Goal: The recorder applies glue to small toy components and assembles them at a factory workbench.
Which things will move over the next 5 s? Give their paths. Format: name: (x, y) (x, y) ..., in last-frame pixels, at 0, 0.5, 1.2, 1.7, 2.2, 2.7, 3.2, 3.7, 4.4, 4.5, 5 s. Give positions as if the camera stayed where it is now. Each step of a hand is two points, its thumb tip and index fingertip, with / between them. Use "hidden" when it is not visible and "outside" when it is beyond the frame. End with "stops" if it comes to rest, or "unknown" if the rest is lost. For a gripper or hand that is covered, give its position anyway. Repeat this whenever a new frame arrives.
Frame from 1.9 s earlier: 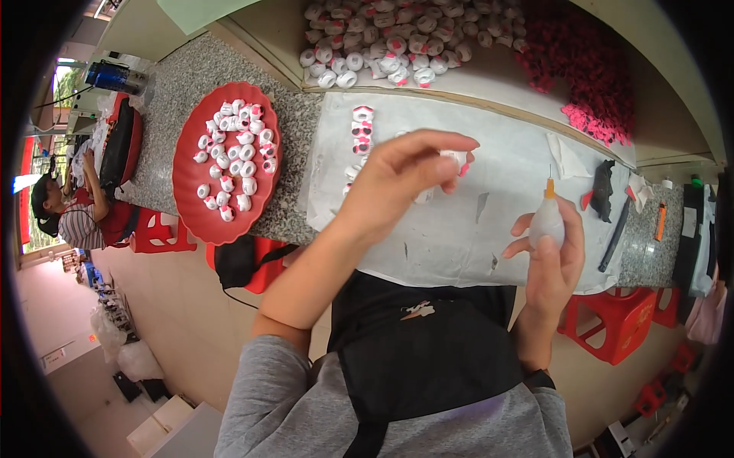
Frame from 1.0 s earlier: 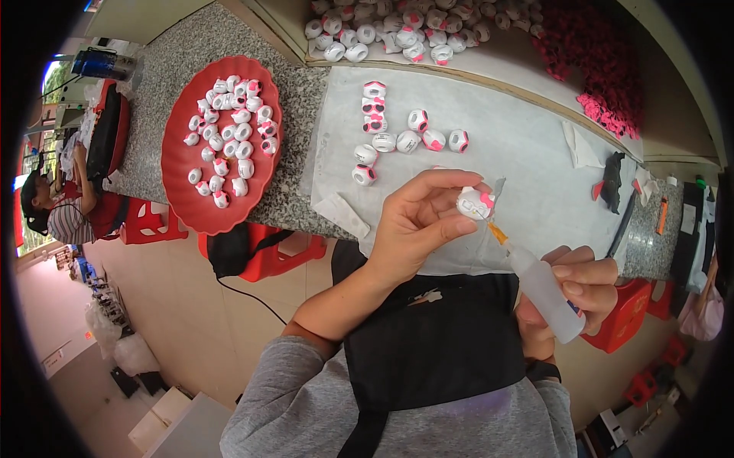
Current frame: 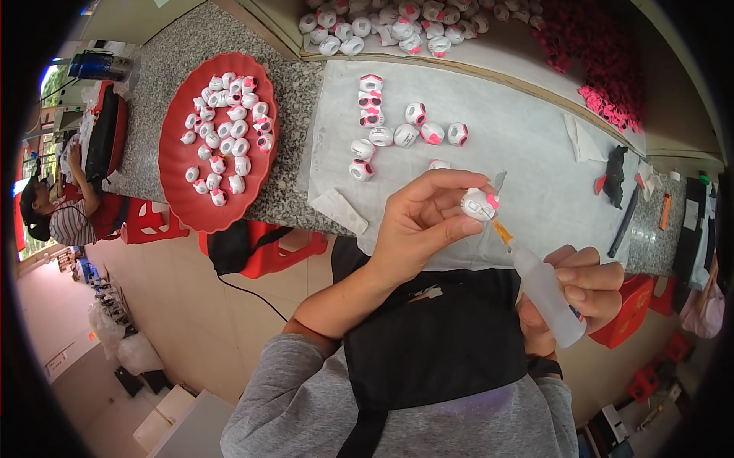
translucent glue bottle with orange nozzle: (548, 297) (544, 295) (590, 134) (563, 72) (578, 124) (540, 213) (529, 218) (524, 223) stops
white toy cat head with pink bow: (479, 204) (478, 208) (418, 159) (440, 164) (444, 164) (473, 189) (475, 197) (483, 220) (485, 222) (485, 222) (483, 213)
tiny pink toy sunglasses: hidden hidden hidden hidden hidden (482, 209) (476, 206) (481, 230) (484, 233) (484, 232) hidden
left hand: (477, 228)/(477, 178) (481, 235)/(486, 190) (428, 185)/(412, 136) (442, 188)/(429, 139) (446, 188)/(435, 141) (467, 206)/(471, 173) (472, 217)/(476, 185) (471, 236)/(477, 210) (475, 240)/(480, 213) (475, 240)/(479, 211) (473, 231)/(479, 201)
right hand: (513, 325)/(569, 295) (508, 321)/(565, 293) (575, 137)/(589, 116) (557, 81)/(564, 68) (562, 121)/(567, 108) (499, 212)/(505, 205) (487, 212)/(503, 198) (476, 240)/(484, 201) (479, 240)/(487, 206) (479, 240)/(487, 203) (477, 233)/(484, 196)

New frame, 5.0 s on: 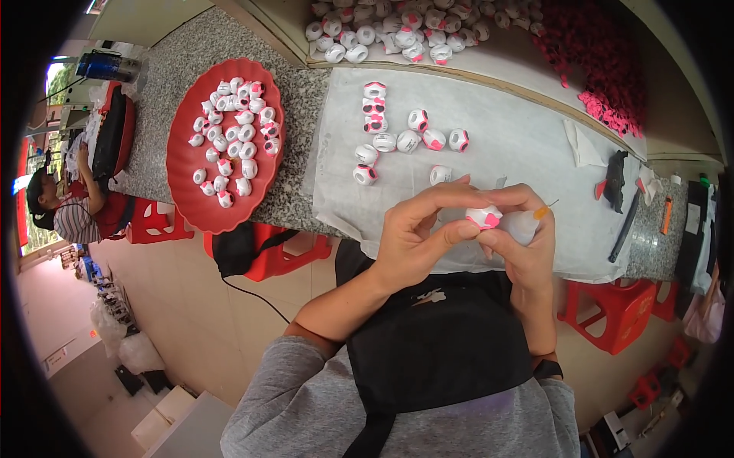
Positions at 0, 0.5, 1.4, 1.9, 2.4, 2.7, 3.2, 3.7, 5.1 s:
translucent glue bottle with orange nozzle: (522, 226) (552, 204) (566, 216) (566, 287) (542, 297) (545, 297) (542, 296) (538, 294) (574, 116)
white toy cat head with pink bow: (484, 216) (452, 114) (447, 107) stops
white toy cat head with pink bow: hidden hidden (481, 112) (467, 199) (470, 199) (472, 199) (472, 203) (475, 206) (411, 140)
left hand: (474, 234)/(480, 204) (456, 131)/(461, 115) (487, 114)/(495, 91) (458, 213)/(462, 176) unknown
right hand: (478, 236)/(485, 200) (526, 200)/(532, 152) (562, 227)/(568, 194) (542, 316)/(590, 274) (508, 324)/(565, 293) (509, 320)/(566, 291) (504, 319)/(566, 292) (506, 315)/(561, 288) (579, 120)/(570, 96)

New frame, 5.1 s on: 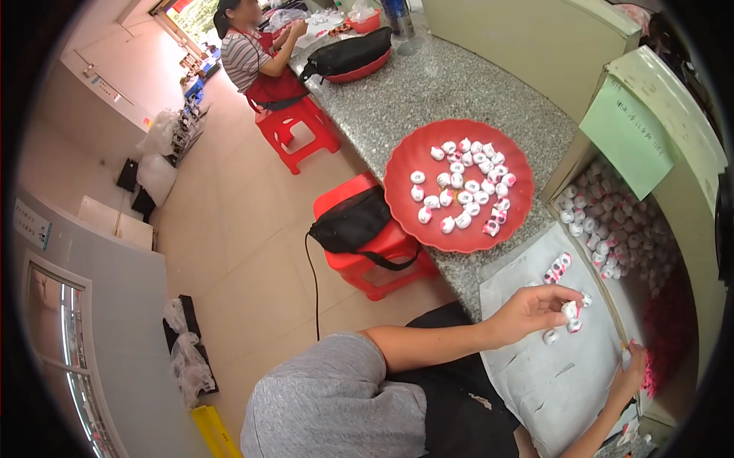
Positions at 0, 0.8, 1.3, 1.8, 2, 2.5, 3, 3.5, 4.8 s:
translucent glue bottle with orange nozzle: (626, 358) (587, 387) (581, 393) (576, 387) (571, 388) (572, 378) (570, 380) (570, 379) (577, 384)
white toy cat head with pink bow: (570, 309) (575, 357) (561, 347) (556, 357) (554, 360) (555, 358) (552, 361) (553, 359) (563, 365)
tiny pink toy sunglasses: hidden hidden (564, 372) (555, 366) (551, 365) (552, 364) (550, 367) hidden hidden
left hand: (563, 323)/(580, 300) (563, 365)/(583, 343) (553, 355)/(570, 334) (545, 364)/(566, 350) (544, 368)/(564, 354) (544, 361)/(561, 345) (544, 365)/(560, 352) (542, 366)/(558, 353) (556, 374)/(568, 362)
right hand: (627, 363)/(635, 345) (574, 369)/(582, 362) (565, 376)/(572, 376) (558, 373)/(565, 371) (556, 372)/(562, 371) (548, 367)/(567, 350) (549, 368)/(561, 361) (550, 367)/(562, 355) (562, 370)/(569, 364)

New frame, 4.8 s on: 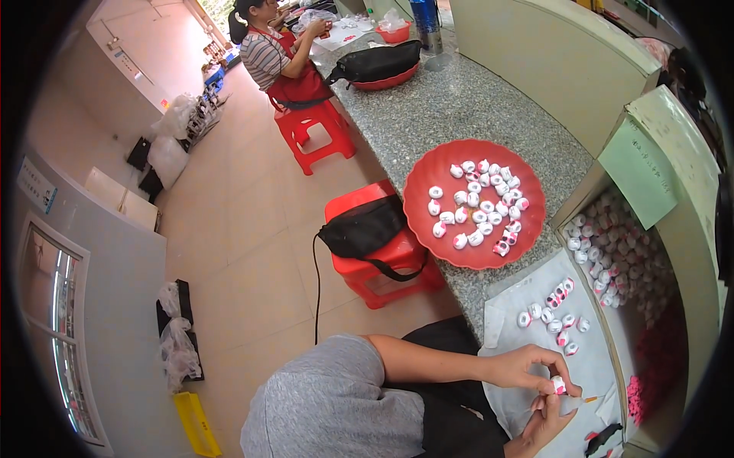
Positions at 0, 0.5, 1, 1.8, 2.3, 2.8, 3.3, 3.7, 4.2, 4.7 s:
translucent glue bottle with orange nozzle: (569, 404) (567, 418) outside hidden (630, 406) (642, 371) (650, 341) (637, 357) (616, 381) (584, 409)
white toy cat head with pink bow: (557, 385) (554, 290) hidden hidden hidden (549, 291) stops
white toy cat head with pink bow: hidden hidden hidden hidden hidden (563, 335) (551, 333) (556, 342) (557, 349) (557, 356)
left hand: (551, 391)/(563, 382) (552, 303)/(560, 289) (576, 286)/(598, 269) (639, 335)/(640, 333) (627, 328)/(633, 329) (558, 349)/(573, 337) (548, 343)/(559, 334) (552, 349)/(561, 343) (555, 360)/(561, 355) (549, 366)/(565, 353)
right hand: (556, 389)/(563, 384) (568, 406)/(579, 393) unknown

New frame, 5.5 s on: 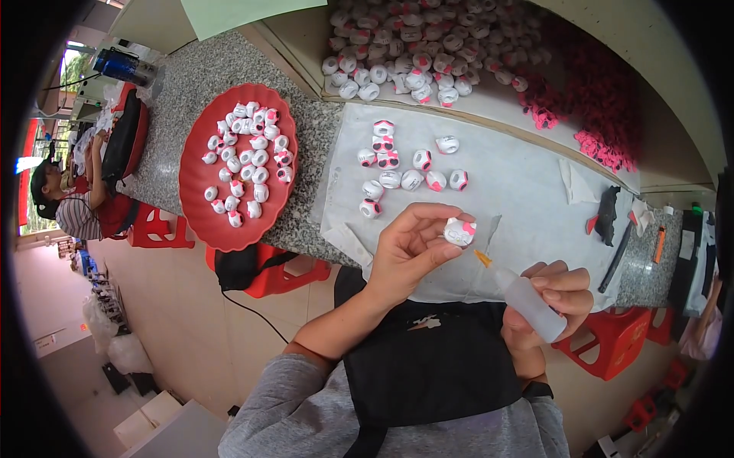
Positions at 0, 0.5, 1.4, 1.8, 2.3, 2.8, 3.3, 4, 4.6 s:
translucent glue bottle with orange nozzle: (530, 305) (520, 309) (523, 313) (526, 315) (518, 313) (573, 242) (540, 108) (522, 248) (514, 249)
white toy cat head with pink bow: (453, 225) (460, 235) (466, 239) (466, 240) (469, 242) (430, 207) (416, 200) (453, 225) (462, 236)
right hand: (491, 321)/(547, 296) (488, 325)/(539, 302) (492, 327)/(543, 309) (501, 328)/(547, 307) (491, 326)/(539, 308) (556, 240)/(584, 230) (526, 109)/(547, 105) (480, 251)/(490, 239) (476, 248)/(486, 241)

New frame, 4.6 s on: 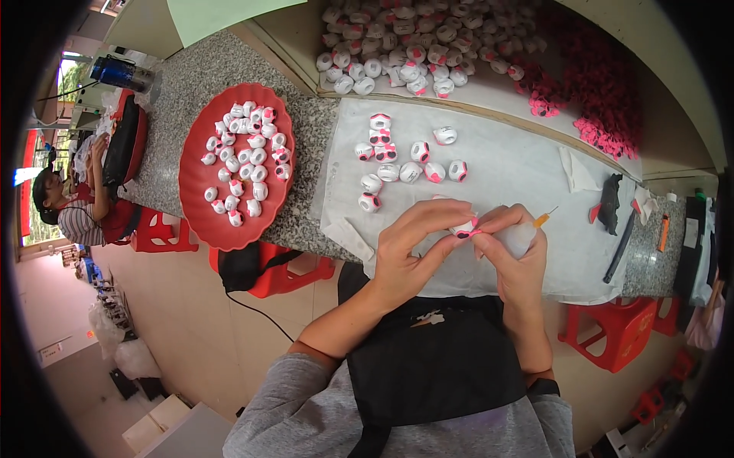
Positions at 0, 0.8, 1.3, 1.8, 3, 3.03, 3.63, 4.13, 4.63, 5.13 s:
translucent glue bottle with orange nozzle: (516, 238) (501, 240) (498, 238) (499, 239) (542, 236) (543, 237) (537, 239) (550, 245) (534, 300) (518, 307)
white toy cat head with pink bow: (463, 227) (461, 238) (456, 238) (459, 233) (342, 152) stops
white toy cat head with pink bow: hidden hidden hidden hidden hidden hidden (457, 177) (439, 213) (454, 225) (458, 227)
left hand: (456, 240)/(462, 216) (451, 250)/(458, 224) (448, 250)/(454, 227) (447, 247)/(451, 219) (484, 96)/(506, 81) (497, 88)/(518, 76) (458, 179)/(470, 163) (439, 222)/(449, 199) (456, 245)/(458, 210) (458, 248)/(456, 205)
right hand: (478, 238)/(488, 231) (461, 253)/(466, 222) (457, 250)/(463, 225) (460, 246)/(462, 215) (518, 236)/(523, 202) (518, 238)/(523, 204) (539, 254)/(539, 217) (545, 260)/(554, 223) (516, 326)/(559, 289) (489, 327)/(540, 303)

